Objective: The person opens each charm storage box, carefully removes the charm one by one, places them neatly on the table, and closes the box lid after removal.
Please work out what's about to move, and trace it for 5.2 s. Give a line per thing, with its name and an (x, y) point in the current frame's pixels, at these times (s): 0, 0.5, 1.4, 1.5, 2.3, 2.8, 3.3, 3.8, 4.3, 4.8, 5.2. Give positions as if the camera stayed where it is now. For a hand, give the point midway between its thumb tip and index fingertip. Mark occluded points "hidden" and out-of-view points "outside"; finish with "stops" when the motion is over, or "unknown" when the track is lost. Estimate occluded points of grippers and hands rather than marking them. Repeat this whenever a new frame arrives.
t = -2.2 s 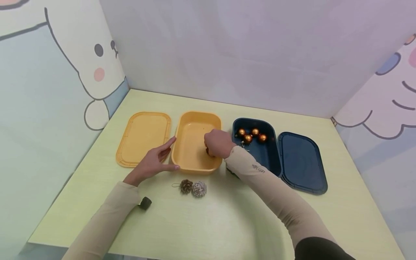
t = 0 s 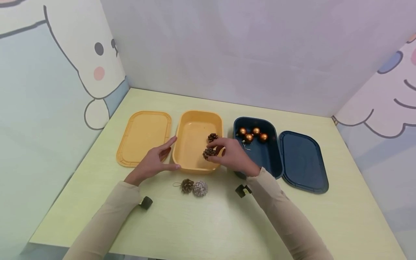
brown pine cone ornament: (210, 154) (212, 163) (218, 182) (217, 183) (215, 185) stops
right hand: (207, 155) (210, 166) (215, 185) (215, 185) (213, 189) (214, 188) (217, 185) (219, 173) (215, 149) (211, 134) (210, 128)

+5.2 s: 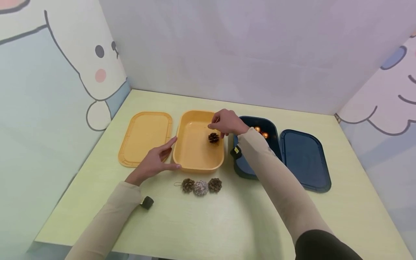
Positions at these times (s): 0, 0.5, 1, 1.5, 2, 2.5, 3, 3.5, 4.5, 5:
brown pine cone ornament: (213, 138) (213, 138) (213, 138) (213, 139) (212, 138) (212, 136) (212, 136) (215, 142) (225, 167) (229, 178)
right hand: (209, 127) (214, 136) (214, 137) (214, 138) (211, 139) (210, 135) (210, 136) (214, 142) (224, 168) (229, 181)

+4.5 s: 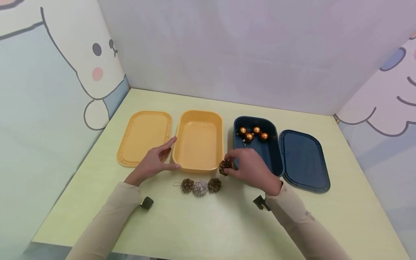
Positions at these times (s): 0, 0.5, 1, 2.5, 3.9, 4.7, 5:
brown pine cone ornament: (226, 168) (229, 178) (228, 187) stops
left hand: (177, 153) (178, 153) (177, 154) (215, 143) (243, 159) stops
right hand: (224, 169) (229, 181) (230, 192) (240, 171) (249, 137) (251, 142) (255, 145)

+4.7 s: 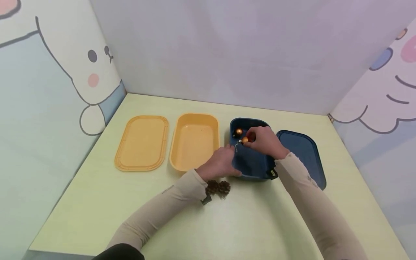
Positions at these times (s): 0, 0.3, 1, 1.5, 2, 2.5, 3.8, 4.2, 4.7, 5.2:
copper ball ornament: (246, 140) (250, 144) (256, 166) (249, 189) (245, 191) (241, 191) (236, 190) stops
right hand: (247, 143) (251, 146) (258, 169) (249, 191) (241, 194) (237, 195) (244, 190) (256, 148) (243, 122) (241, 127)

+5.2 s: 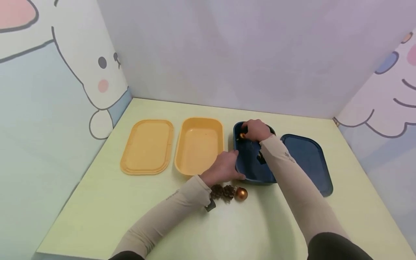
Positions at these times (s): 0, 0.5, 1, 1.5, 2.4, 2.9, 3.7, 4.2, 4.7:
copper ball ornament: (243, 135) (244, 136) (246, 136) (247, 138) (260, 160) (261, 176) (258, 196) (255, 193) (254, 193)
right hand: (246, 131) (246, 134) (246, 135) (246, 139) (260, 163) (261, 181) (258, 200) (256, 197) (255, 195)

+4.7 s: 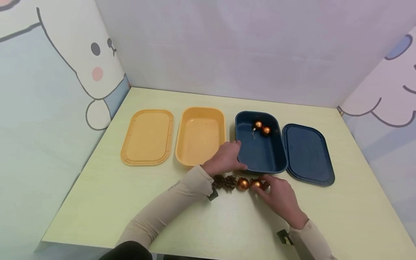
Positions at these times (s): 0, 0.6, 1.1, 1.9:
right hand: (257, 188) (257, 187) (265, 183) (278, 125)

